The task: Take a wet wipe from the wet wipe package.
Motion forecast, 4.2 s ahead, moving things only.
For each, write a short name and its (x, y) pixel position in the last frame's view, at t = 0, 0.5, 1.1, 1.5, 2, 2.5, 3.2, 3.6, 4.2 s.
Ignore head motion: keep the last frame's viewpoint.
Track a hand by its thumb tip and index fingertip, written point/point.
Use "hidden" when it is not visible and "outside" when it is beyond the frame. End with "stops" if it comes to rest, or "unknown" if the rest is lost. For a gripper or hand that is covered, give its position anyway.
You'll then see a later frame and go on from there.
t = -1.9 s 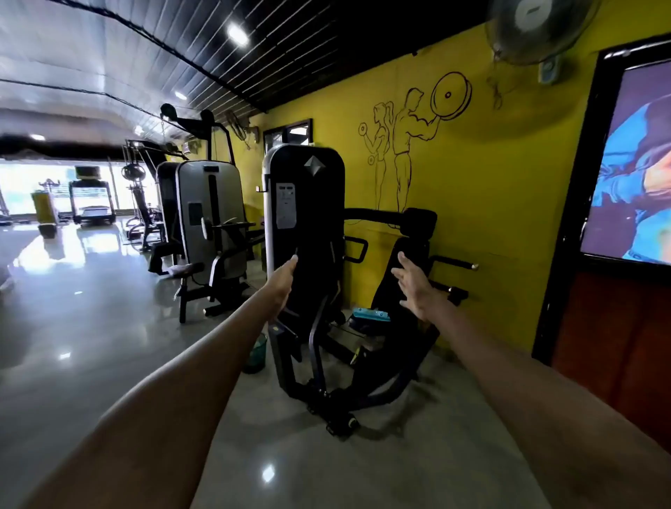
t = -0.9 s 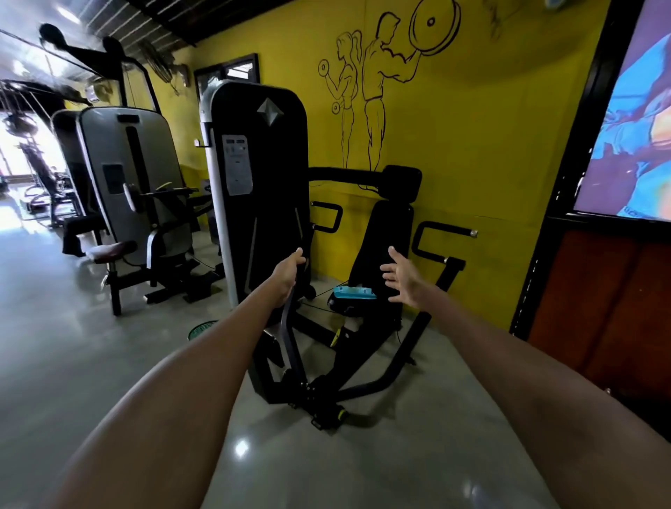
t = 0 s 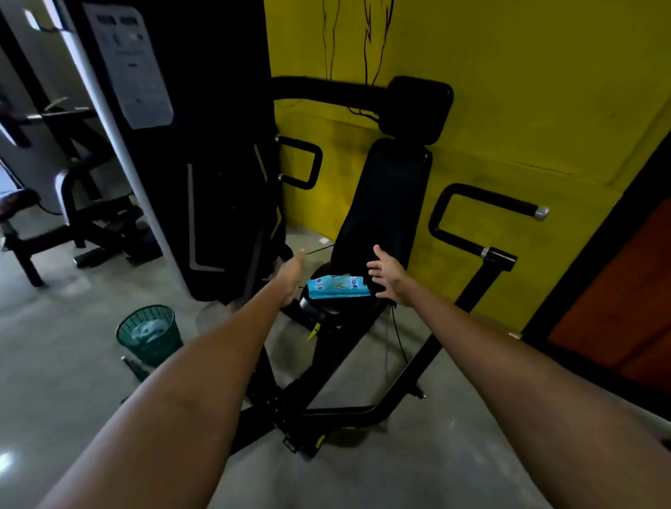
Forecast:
white wet wipe: hidden hidden hidden hidden hidden (344, 284) (360, 295) (370, 302) (355, 291)
left hand: (305, 252)/(306, 258) (319, 261)/(328, 268) (328, 273)/(326, 278) (338, 274)/(336, 283) (324, 285)/(326, 283) (325, 284)/(327, 289) (337, 291)/(336, 285) (341, 300)/(333, 287) (346, 282)/(342, 282)
right hand: (372, 247)/(364, 267) (356, 253)/(351, 270) (349, 269)/(347, 272) (335, 290)/(332, 284) (342, 287)/(343, 283) (351, 283)/(345, 280) (345, 280)/(341, 278) (345, 304)/(345, 287) (343, 274)/(340, 277)

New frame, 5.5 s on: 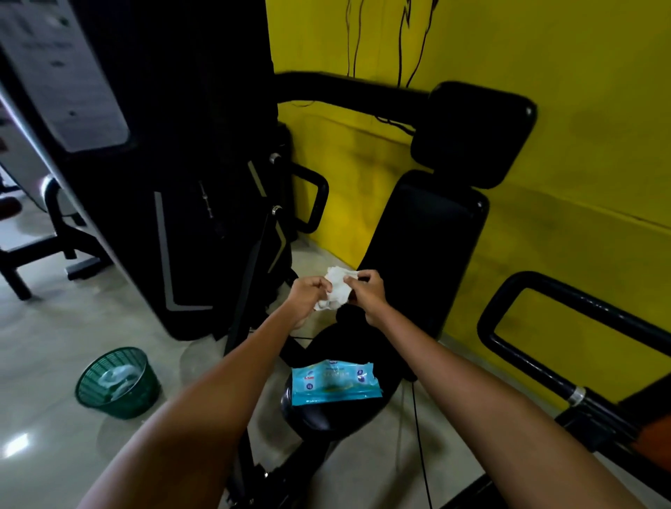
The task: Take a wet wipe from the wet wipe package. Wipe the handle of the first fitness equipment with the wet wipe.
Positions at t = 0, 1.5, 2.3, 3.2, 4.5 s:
white wet wipe: (338, 288) (500, 448) hidden hidden hidden
left hand: (321, 303)/(330, 293) (488, 428)/(516, 433) unknown
right hand: (346, 278)/(352, 278) (508, 456)/(521, 459) unknown

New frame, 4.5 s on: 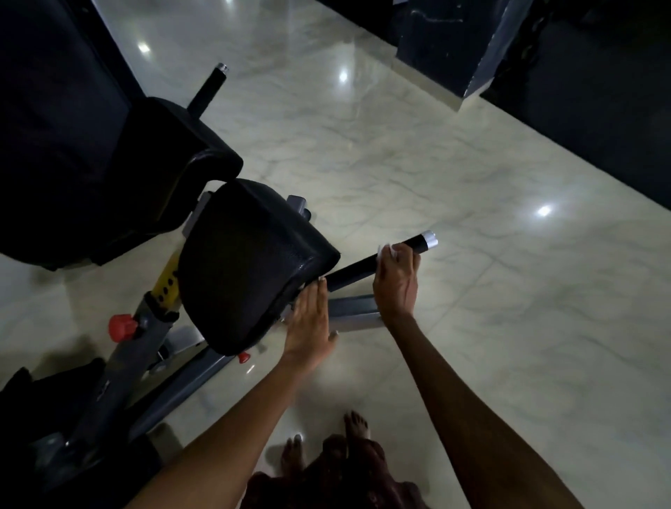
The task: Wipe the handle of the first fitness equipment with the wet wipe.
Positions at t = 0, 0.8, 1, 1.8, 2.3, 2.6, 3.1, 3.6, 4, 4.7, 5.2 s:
white wet wipe: (386, 251) (348, 270) (355, 266) (350, 271) (371, 260) (363, 264) (391, 247) (376, 255) (379, 253) (414, 238) (406, 237)
left hand: (340, 326)/(318, 275) (333, 339)/(321, 274) (328, 335)/(320, 273) (338, 331)/(318, 275) (351, 318)/(344, 270) (350, 328)/(346, 268) (373, 318)/(345, 259) (383, 325)/(346, 258) (377, 325)/(345, 260) (379, 317)/(344, 260) (370, 318)/(342, 259)
right hand: (380, 259)/(381, 253) (344, 283)/(341, 281) (358, 277)/(355, 273) (348, 291)/(342, 281) (385, 273)/(373, 262) (390, 271)/(376, 258) (409, 262)/(395, 247) (404, 274)/(385, 263) (408, 261)/(389, 247) (438, 260)/(416, 235) (428, 255)/(408, 231)

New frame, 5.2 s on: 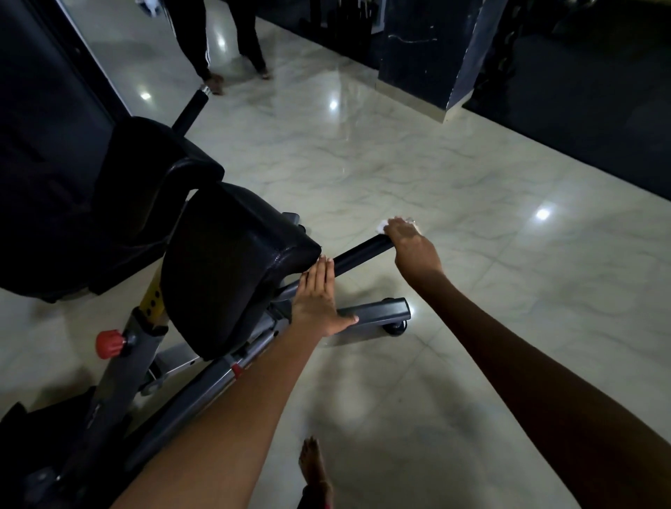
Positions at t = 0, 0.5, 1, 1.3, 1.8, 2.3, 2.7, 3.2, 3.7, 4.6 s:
white wet wipe: (386, 226) (411, 221) (414, 226) (413, 221) (396, 220) (371, 233) (368, 237) (375, 239) (409, 221) (405, 214)
left hand: (357, 312)/(323, 252) (356, 302)/(340, 243) stops
right hand: (409, 242)/(388, 220) (432, 237)/(412, 213) (425, 232)/(411, 213) (421, 225)/(410, 233) (389, 237)/(397, 218) (368, 252)/(371, 228) (369, 265)/(368, 239) (382, 260)/(383, 240) (398, 237)/(416, 216) (409, 223)/(408, 219)

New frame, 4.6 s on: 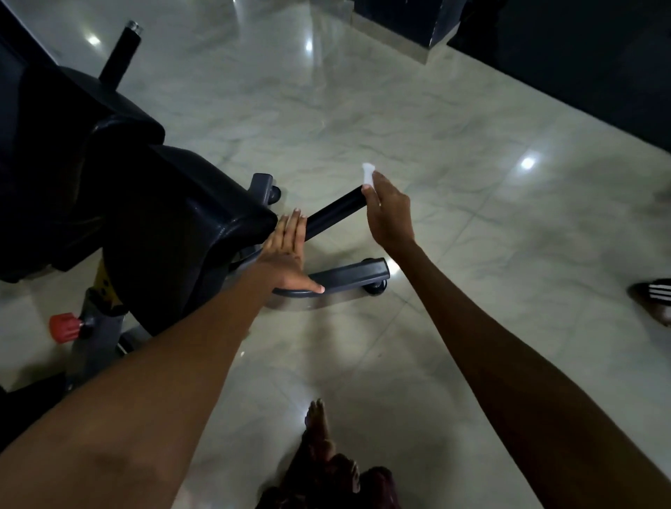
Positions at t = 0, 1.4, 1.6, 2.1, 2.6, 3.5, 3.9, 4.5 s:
white wet wipe: (368, 174) (357, 184) (346, 190) (322, 208) (309, 213) (282, 225) (289, 224) (279, 264)
left hand: (325, 289)/(298, 213) (319, 280)/(296, 215) (306, 287)/(290, 229) (290, 311)/(256, 248) (285, 310)/(257, 250) (248, 239)/(245, 209) stops
right hand: (371, 185)/(373, 179) (384, 204)/(363, 178) (365, 215)/(346, 194) (351, 224)/(328, 208) (325, 232)/(300, 213) (308, 247)/(282, 238) (311, 245)/(286, 230) (288, 261)/(281, 259)

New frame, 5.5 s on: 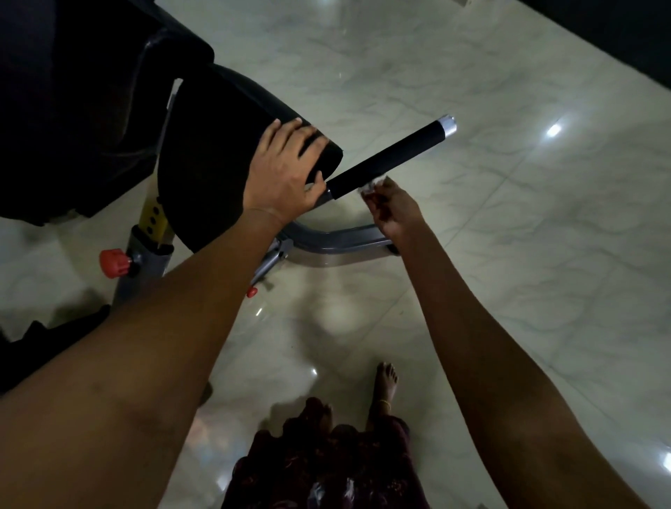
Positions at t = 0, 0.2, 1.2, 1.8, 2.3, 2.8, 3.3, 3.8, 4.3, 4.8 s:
white wet wipe: (372, 186) (363, 194) (384, 182) (401, 169) (404, 173) (429, 153) (444, 134) (451, 114) (434, 114) (406, 141)
right hand: (371, 189)/(375, 183) (365, 198)/(367, 189) (387, 189)/(386, 180) (403, 155)/(402, 157) (411, 176)/(410, 164) (427, 158)/(427, 141) (450, 147)/(445, 128) (465, 133)/(453, 112) (443, 127)/(422, 122) (394, 159)/(372, 145)

